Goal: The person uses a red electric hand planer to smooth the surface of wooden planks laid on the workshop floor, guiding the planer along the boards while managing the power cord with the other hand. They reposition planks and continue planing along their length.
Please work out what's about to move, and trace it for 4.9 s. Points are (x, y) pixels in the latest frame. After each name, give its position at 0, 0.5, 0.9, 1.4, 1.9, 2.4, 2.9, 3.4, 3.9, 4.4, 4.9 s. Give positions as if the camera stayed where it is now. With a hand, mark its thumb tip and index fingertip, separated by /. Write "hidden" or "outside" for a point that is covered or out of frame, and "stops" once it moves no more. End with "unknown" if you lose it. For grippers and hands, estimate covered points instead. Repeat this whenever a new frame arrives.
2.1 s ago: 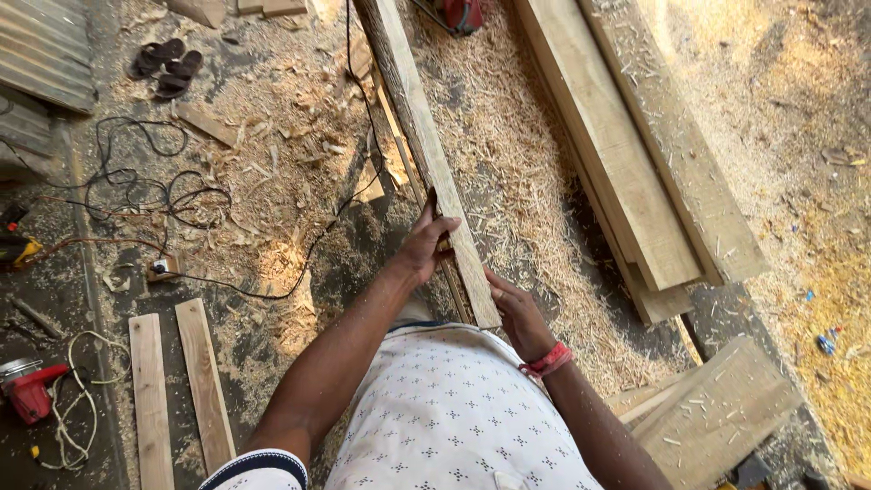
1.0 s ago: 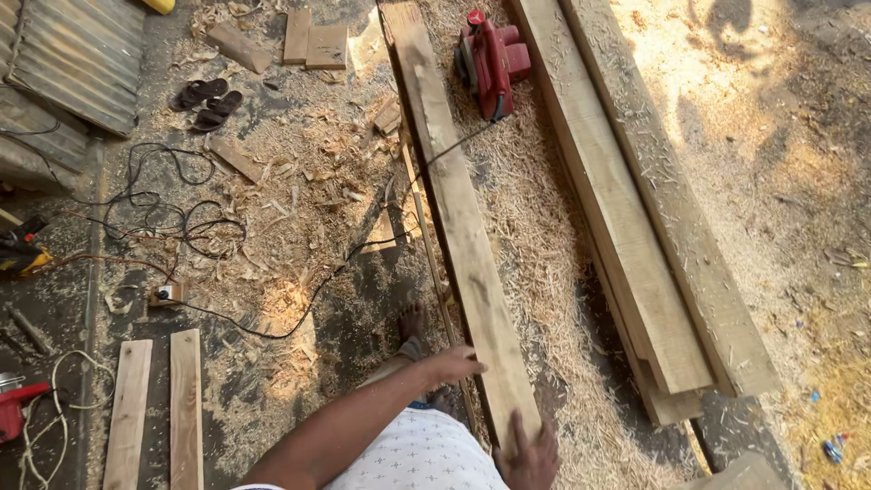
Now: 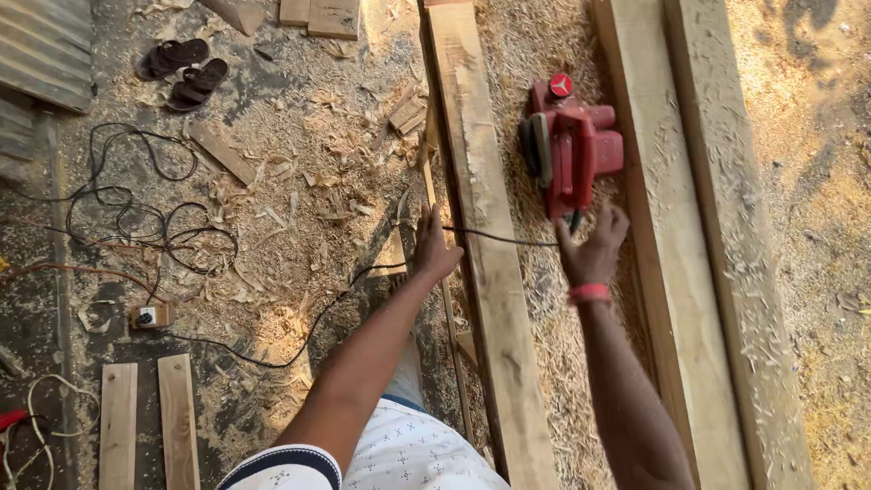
red electric hand planer: (569, 147) (567, 164) (514, 320) (497, 249) outside (513, 258) (448, 27) (463, 102) (503, 210) (450, 9) (509, 281)
black power cord of the planer: (429, 234) (363, 303) (320, 340) (349, 292) (300, 237) (361, 280) (334, 257) (337, 265) (371, 275) (319, 257) (354, 276)
left hand: (463, 243)/(432, 191) (337, 302)/(332, 301) (316, 333)/(304, 344) (344, 287)/(338, 292) (287, 223)/(288, 252) (352, 267)/(346, 271) (322, 237)/(323, 258) (324, 248)/(323, 265) (362, 258)/(355, 266) (309, 238)/(310, 255) (354, 260)/(349, 256)
right hand: (555, 229)/(604, 205) (552, 173)/(558, 172) (524, 367)/(525, 354) (505, 273)/(506, 269) (458, 14)/(459, 17) (521, 290)/(523, 285) (461, 45)/(454, 36) (478, 126)/(472, 97) (514, 245)/(517, 242) (453, 19)/(452, 15) (509, 321)/(514, 309)

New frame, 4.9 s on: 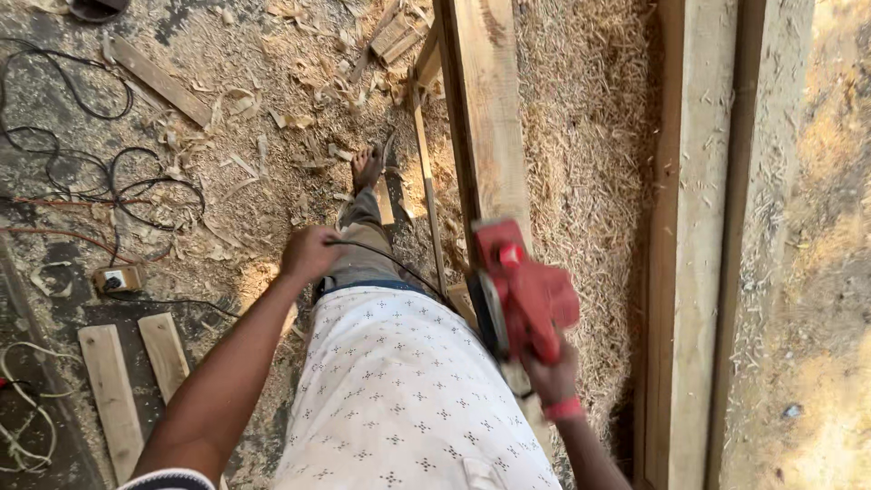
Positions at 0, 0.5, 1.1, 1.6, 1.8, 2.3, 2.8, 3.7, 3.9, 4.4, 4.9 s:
long light wooden plank: (501, 184) (501, 184) (501, 184) (501, 184) (501, 184) (513, 302) (524, 291) (507, 263) (508, 249) (512, 266) (512, 266)
red electric hand planer: (524, 293) (508, 202) outside (602, 231) (598, 236) (598, 236) (598, 236) (598, 236) (598, 236) (597, 253) (526, 384)
black power cord of the planer: (343, 242) (324, 230) (301, 213) (396, 181) (428, 157) (466, 152) (474, 145) (447, 163) (446, 166) (328, 242) (356, 303)
left hand: (350, 247)/(343, 240) (333, 235)/(325, 240) (299, 210)/(296, 230) (413, 186)/(405, 197) (452, 189)/(442, 218) (511, 233)/(497, 232) (522, 234)/(503, 221) (479, 231)/(457, 193) (477, 221)/(459, 193) (354, 278)/(348, 275) (375, 343)/(372, 339)
right hand: (520, 327)/(524, 314) (508, 249)/(514, 231) outside (589, 262)/(612, 248) (519, 329)/(571, 307) (504, 402)/(520, 363) (526, 402)/(534, 363) (495, 363)/(531, 334) (514, 331)/(563, 312) (580, 274)/(579, 272) (525, 415)/(531, 398)

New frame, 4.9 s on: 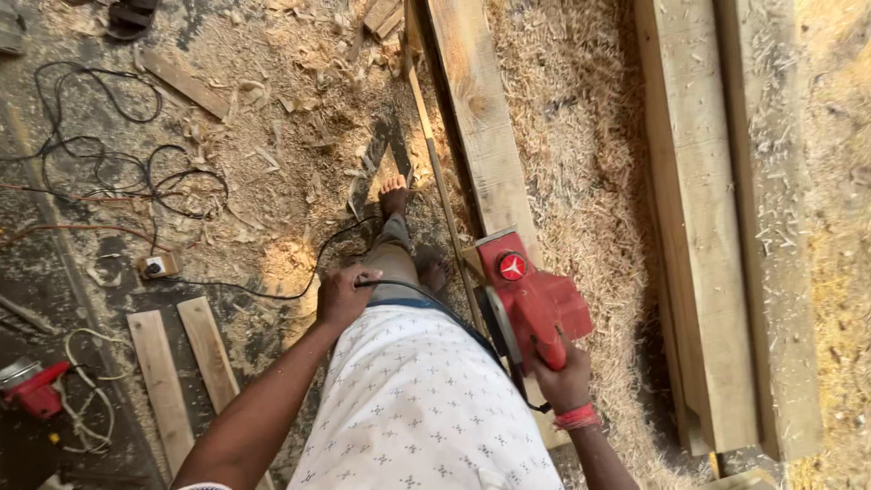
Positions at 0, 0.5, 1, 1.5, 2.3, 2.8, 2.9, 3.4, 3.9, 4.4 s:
long light wooden plank: (497, 184) (497, 184) (497, 184) (497, 184) (497, 184) (497, 184) (497, 184) (544, 125) (542, 208) (565, 296)
red electric hand planer: (531, 302) (485, 121) outside (526, 279) (472, 16) (575, 159) (594, 210) (612, 272) stops
black power cord of the planer: (378, 282) (312, 247) (313, 251) (372, 262) (298, 220) (376, 219) (405, 227) (459, 320) stops
left hand: (375, 279)/(372, 276) (301, 252)/(306, 263) (298, 247)/(302, 269) (375, 257)/(364, 264) (291, 212)/(304, 228) (367, 203)/(361, 205) (393, 210)/(389, 204) (458, 251)/(484, 235) (443, 197)/(498, 196) (477, 220)/(515, 228)
right hand: (533, 337)/(538, 318) (488, 147)/(493, 127) outside (535, 309)/(538, 294) (462, 3)/(477, 22) (595, 149)/(600, 148) (611, 215)/(617, 212) (607, 353)/(634, 350) (490, 421)/(551, 420) (525, 435)/(567, 462)

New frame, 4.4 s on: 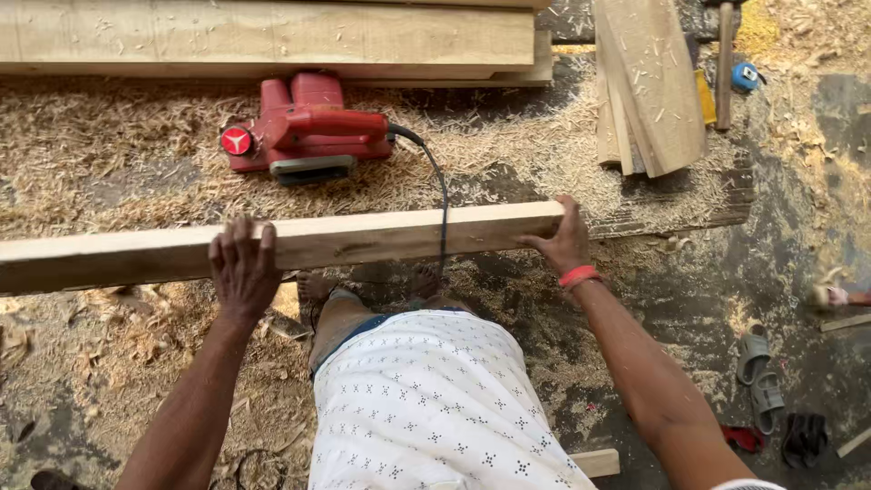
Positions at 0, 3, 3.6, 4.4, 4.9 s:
long light wooden plank: (225, 252) (176, 244) (166, 248) stops
red electric hand planer: (306, 132) (306, 132) (303, 127) (245, 209) (6, 230)
black power cord of the planer: (442, 265) (442, 265) (442, 265) (380, 432) (371, 404)
left hand: (266, 253)/(268, 222) (134, 210)/(79, 286) (357, 222)/(345, 225) (346, 461)/(347, 474) (322, 429)/(343, 442)
right hand: (509, 243)/(546, 205) (470, 165)/(491, 140) (363, 141)/(355, 134) (291, 215)/(270, 206) (37, 232)/(35, 223)

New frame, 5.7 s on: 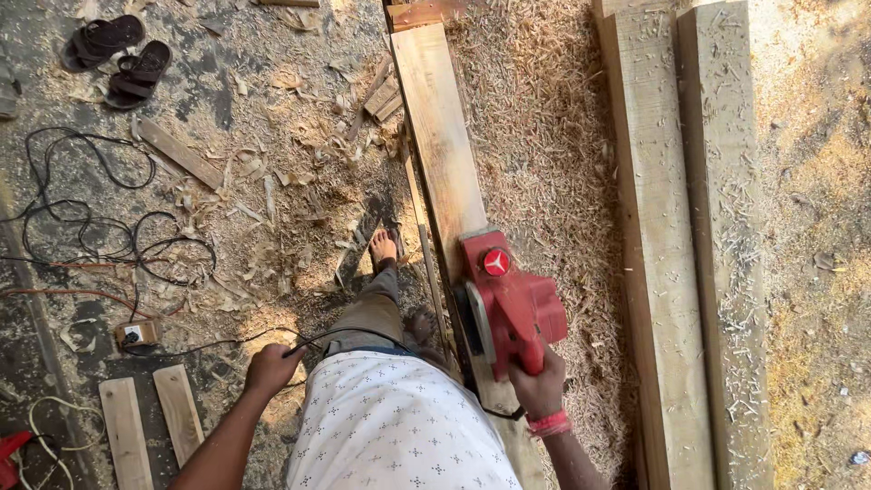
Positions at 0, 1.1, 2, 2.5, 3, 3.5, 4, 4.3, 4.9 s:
long light wooden plank: (463, 225) (463, 225) (475, 286) (474, 286) (478, 270) (484, 286) stops
red electric hand planer: (510, 302) (528, 143) (558, 229) (558, 229) (558, 229) (563, 228) (600, 463) outside outside
black power cord of the planer: (305, 343) (290, 299) (465, 175) (460, 171) (453, 214) (351, 326) (339, 442) outside outside
left hand: (308, 345)/(293, 363) (292, 311)/(282, 314) (470, 180)/(407, 152) (467, 175)/(403, 142) (448, 234)/(433, 211) (346, 308)/(334, 303) (320, 395)/(306, 400) outside outside
right hand: (506, 337)/(506, 320) (524, 142)/(529, 144) (485, 424)/(530, 409) (483, 436)/(531, 414) (497, 413)/(535, 379) (550, 259)/(557, 234) (649, 469)/(614, 457) outside outside

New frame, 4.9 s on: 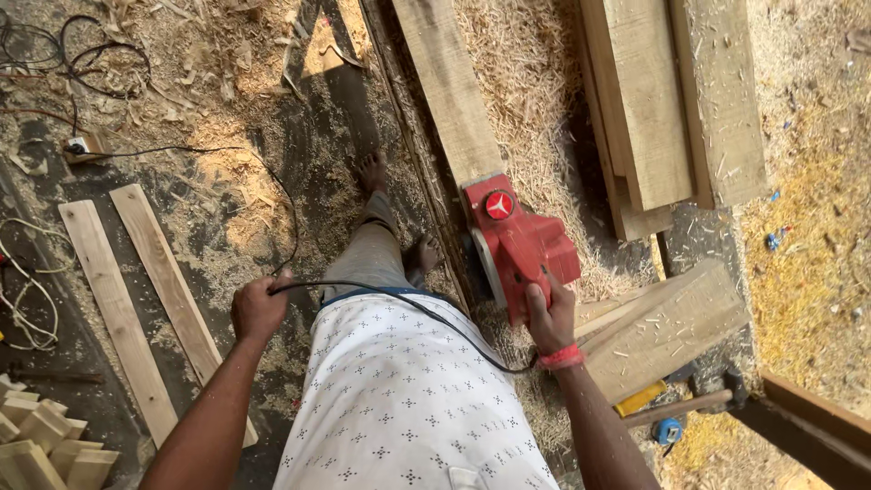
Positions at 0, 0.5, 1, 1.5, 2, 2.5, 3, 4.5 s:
red electric hand planer: (517, 249) (459, 35) (521, 209) (505, 157) outside (520, 266) (447, 33) outside
black power cord of the planer: (293, 284) (262, 282) (295, 276) (287, 261) (256, 253) (316, 267) (251, 258) (247, 240)
left hand: (289, 272)/(280, 300) (254, 286)/(264, 308) (287, 269)/(292, 290) (275, 257)/(280, 262) (241, 257)/(263, 277) (313, 252)/(306, 277) (238, 257)/(258, 278) (243, 251)/(259, 261)
right hand: (532, 280)/(525, 286) (473, 22)/(476, 67) (531, 223)/(527, 253) (523, 163)/(518, 186) outside (530, 286)/(519, 292) (454, 30)/(462, 78) outside

